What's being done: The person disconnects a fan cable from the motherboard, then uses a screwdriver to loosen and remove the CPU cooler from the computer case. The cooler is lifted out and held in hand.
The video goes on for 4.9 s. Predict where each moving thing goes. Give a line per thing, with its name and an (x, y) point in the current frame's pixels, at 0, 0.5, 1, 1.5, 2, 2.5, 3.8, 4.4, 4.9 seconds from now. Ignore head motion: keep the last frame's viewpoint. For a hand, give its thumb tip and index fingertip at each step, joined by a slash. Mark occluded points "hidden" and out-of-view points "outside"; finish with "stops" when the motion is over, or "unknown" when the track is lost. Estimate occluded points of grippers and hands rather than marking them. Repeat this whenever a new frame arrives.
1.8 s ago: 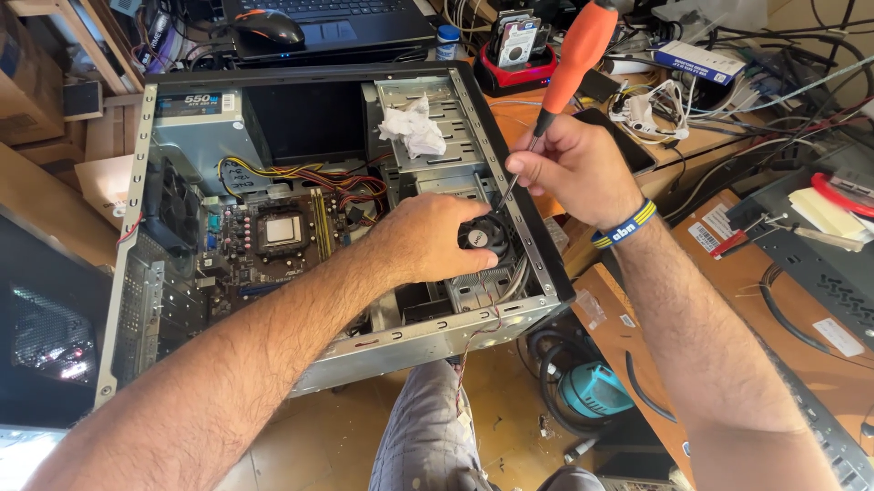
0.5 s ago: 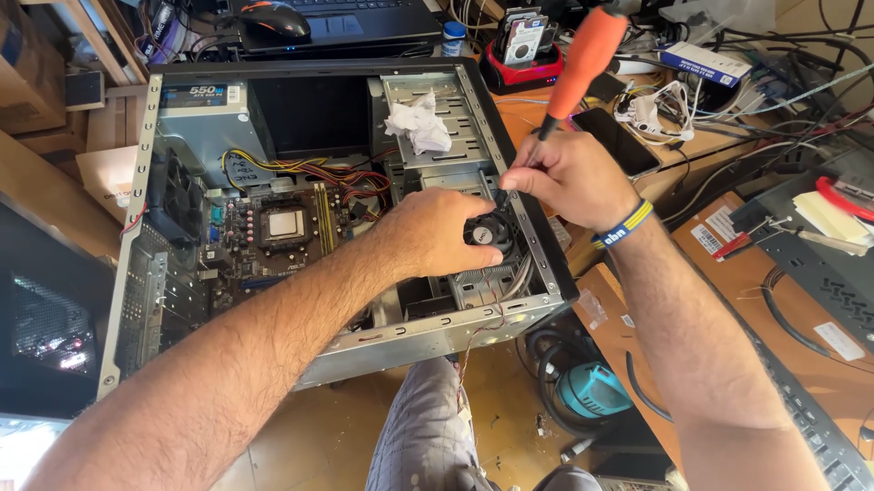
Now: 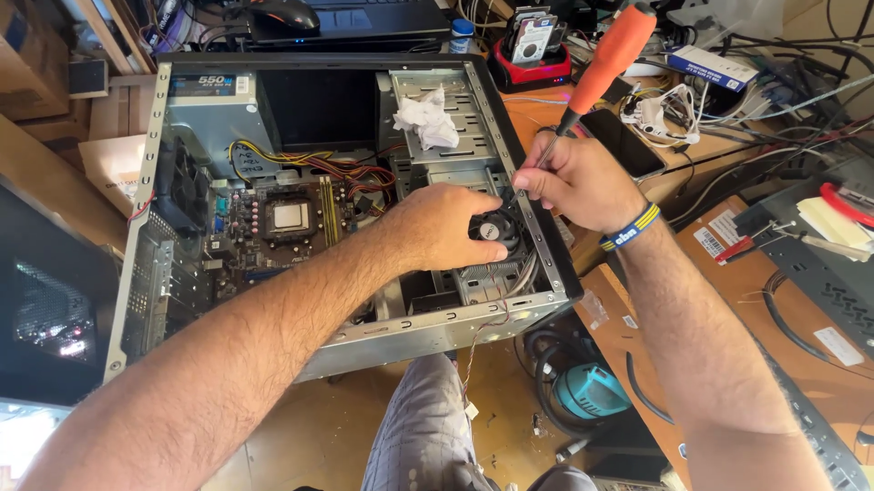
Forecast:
orange-handled screwdriver: (567, 121) (584, 179) (539, 176) (525, 190) (524, 178) (520, 175) (621, 181) (598, 183) (576, 179)
left hand: (500, 249)/(497, 203) (466, 268)/(474, 201) (475, 266)/(467, 203) (473, 268)/(465, 206) (544, 205)/(525, 165) (531, 188)/(515, 183) (512, 258)/(512, 214) (513, 256)/(516, 210) (583, 199)/(567, 170)
right hand: (514, 182)/(526, 179) (504, 219)/(503, 218) (490, 226)/(489, 224) (468, 232)/(493, 232) (468, 235)/(487, 208) (470, 230)/(481, 224) (561, 229)/(551, 228) (538, 233)/(553, 229) (534, 215)/(564, 228)

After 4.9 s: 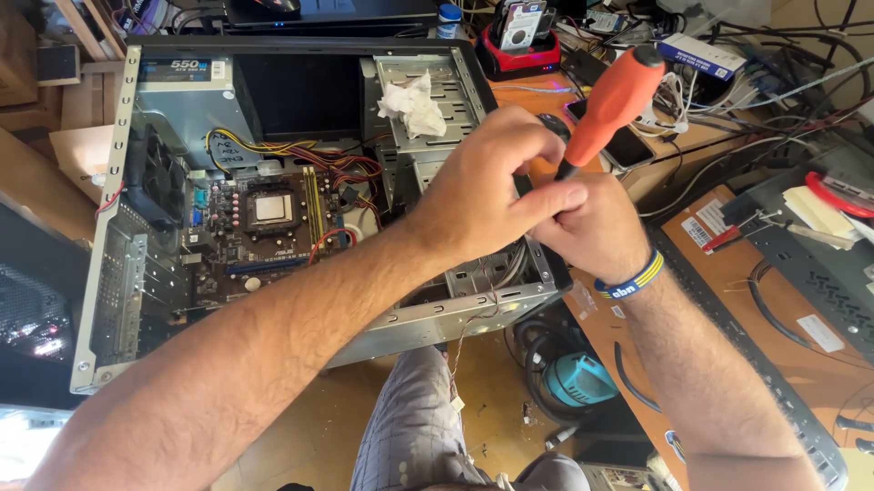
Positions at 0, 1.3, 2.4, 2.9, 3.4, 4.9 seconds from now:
orange-handled screwdriver: (568, 168) (569, 164) (499, 116) (492, 116) (498, 110) (478, 91)
CPU cooler with black fan and finned heatsink: hidden hidden (476, 223) (477, 221) (477, 221) (467, 199)
left hand: (575, 188)/(559, 159) (573, 187)/(545, 183) (470, 254)/(445, 200) (455, 104)/(446, 119) (507, 128)/(494, 135) (464, 243)/(449, 183)
right hand: (525, 205)/(555, 219) (518, 228)/(528, 217) (464, 161)/(470, 153) (448, 165)/(480, 166) (564, 83)/outside (506, 61)/(484, 0)

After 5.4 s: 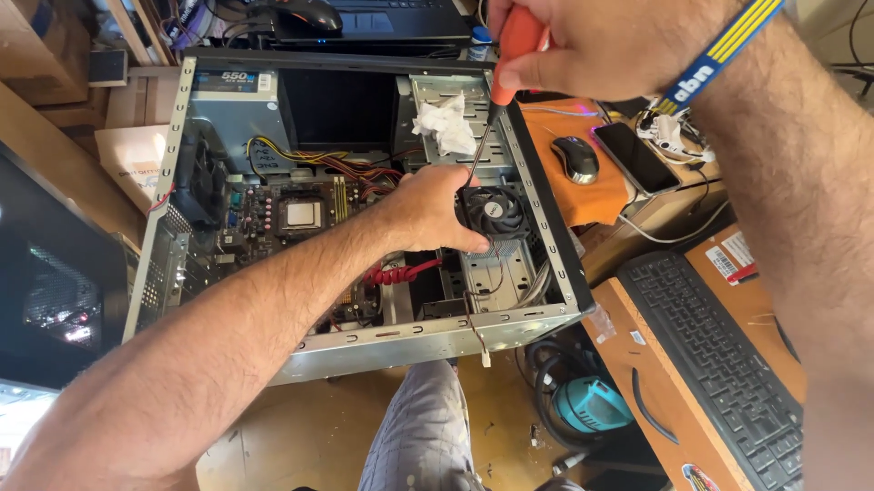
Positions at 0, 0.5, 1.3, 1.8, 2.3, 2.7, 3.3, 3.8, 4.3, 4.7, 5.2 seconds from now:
orange-handled screwdriver: (496, 109) (499, 108) (592, 92) (657, 81) (738, 391) outside outside outside outside outside (689, 478)
CPU cooler with black fan and finned heatsink: (492, 213) (491, 213) (490, 214) (482, 205) (567, 403) outside outside (608, 490) outside outside outside
left hand: (486, 252)/(473, 188) (486, 253)/(475, 194) (488, 253)/(476, 192) (493, 237)/(483, 188) (497, 355)/(536, 241) (529, 454)/(581, 413) (567, 479)/(589, 427) outside/(596, 441) outside/(601, 455) outside/(607, 452) outside/(635, 439)
right hand: (503, 76)/(505, 55) (493, 79)/(525, 72) unknown

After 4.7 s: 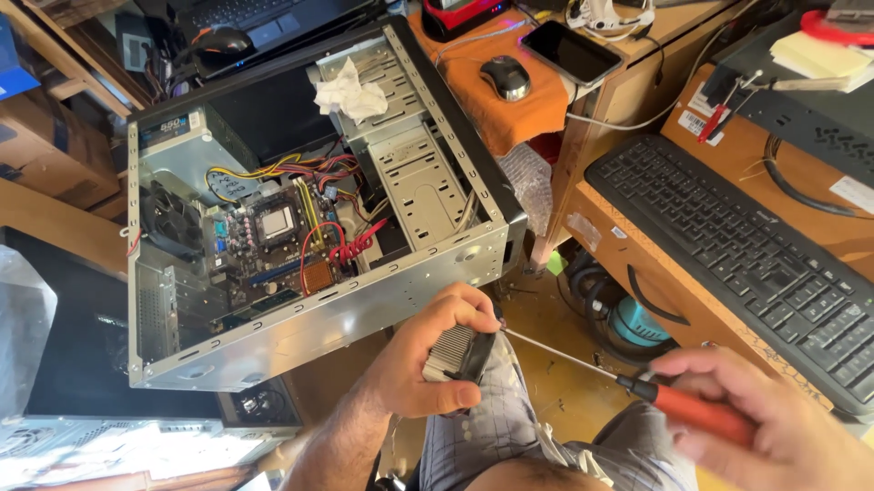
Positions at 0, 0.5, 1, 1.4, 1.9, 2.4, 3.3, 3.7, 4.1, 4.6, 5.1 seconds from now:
orange-handled screwdriver: (639, 387) (636, 341) (632, 335) (629, 339) (618, 376) (626, 370) (638, 371) (648, 375) (617, 387) (610, 392) (613, 385)
CPU cooler with black fan and finned heatsink: (460, 357) (444, 344) (442, 334) (428, 331) (426, 341) (435, 343) (446, 338) (420, 302) (429, 308) (436, 307) (437, 308)
left hand: (475, 393)/(492, 331) (466, 382)/(483, 308) (461, 372)/(478, 303) (398, 334)/(448, 273) (402, 338)/(453, 285) (440, 333)/(470, 287) (465, 333)/(480, 286) (413, 288)/(439, 253) (415, 283)/(447, 252) (455, 295)/(455, 261) (455, 298)/(455, 262)
right hand: (674, 433)/(660, 369) (656, 386)/(648, 359) (660, 367)/(638, 327) (666, 381)/(646, 340) (652, 432)/(628, 375) (656, 419)/(639, 367) (655, 420)/(627, 368) (683, 403)/(657, 370) (654, 406)/(619, 384) (639, 462)/(610, 386) (626, 409)/(639, 381)

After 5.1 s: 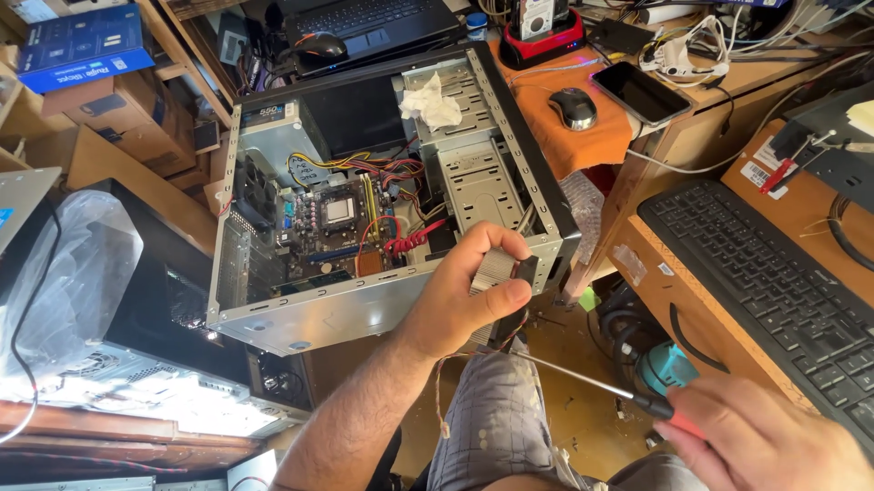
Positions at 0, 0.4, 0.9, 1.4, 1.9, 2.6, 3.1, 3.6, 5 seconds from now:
orange-handled screwdriver: (650, 404) (646, 412) (674, 388) (665, 398) (657, 412) (645, 408) (650, 357) (557, 139) (479, 152)
CPU cooler with black fan and finned heatsink: (503, 293) (503, 290) (484, 304) (513, 324) (507, 333) (507, 347) (397, 338) (364, 359) (348, 351)
left hand: (524, 285)/(522, 257) (520, 288)/(522, 256) (456, 293)/(499, 245) (518, 358)/(536, 291) (512, 373)/(534, 297) (510, 395)/(535, 308) (388, 374)/(414, 278) (334, 379)/(376, 297) (298, 352)/(359, 276)
right hand: (661, 429)/(678, 403) (657, 452)/(663, 402) (687, 419)/(696, 383) (677, 427)/(680, 384) (664, 435)/(677, 418) (647, 444)/(648, 417) (666, 390)/(637, 357) (552, 157)/(553, 129) (486, 178)/(494, 154)

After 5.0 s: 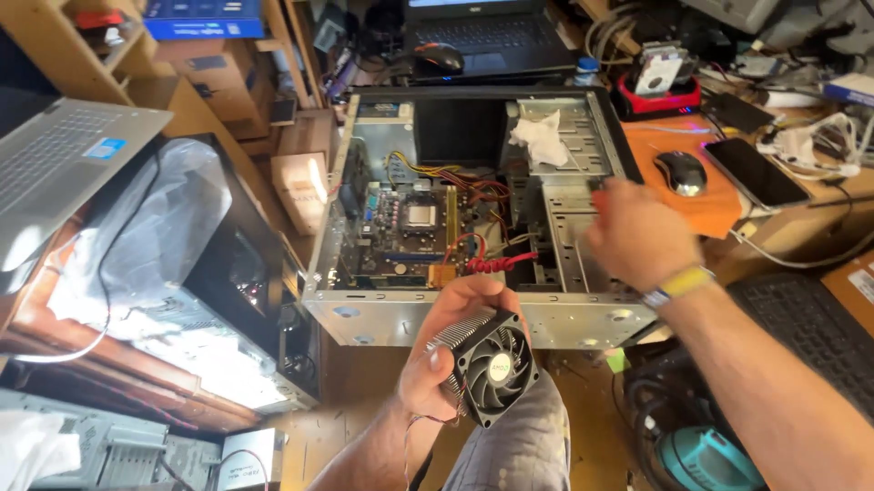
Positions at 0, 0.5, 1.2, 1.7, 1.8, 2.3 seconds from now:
orange-handled screwdriver: (601, 195) (680, 414) (677, 419) (723, 421) (729, 420) (751, 406)
CPU cooler with black fan and finned heatsink: (486, 366) (487, 342) (516, 347) (546, 354) (553, 355) (558, 349)
left hand: (448, 356)/(498, 292) (472, 345)/(499, 279) (517, 353)/(530, 288) (564, 357)/(569, 321) (566, 356)/(573, 320) (576, 347)/(578, 309)
right hand: (604, 222)/(613, 200) (723, 453)/(722, 403) (717, 462)/(714, 413) (764, 460)/(761, 408) (762, 461)/(777, 409) (785, 445)/(776, 385)

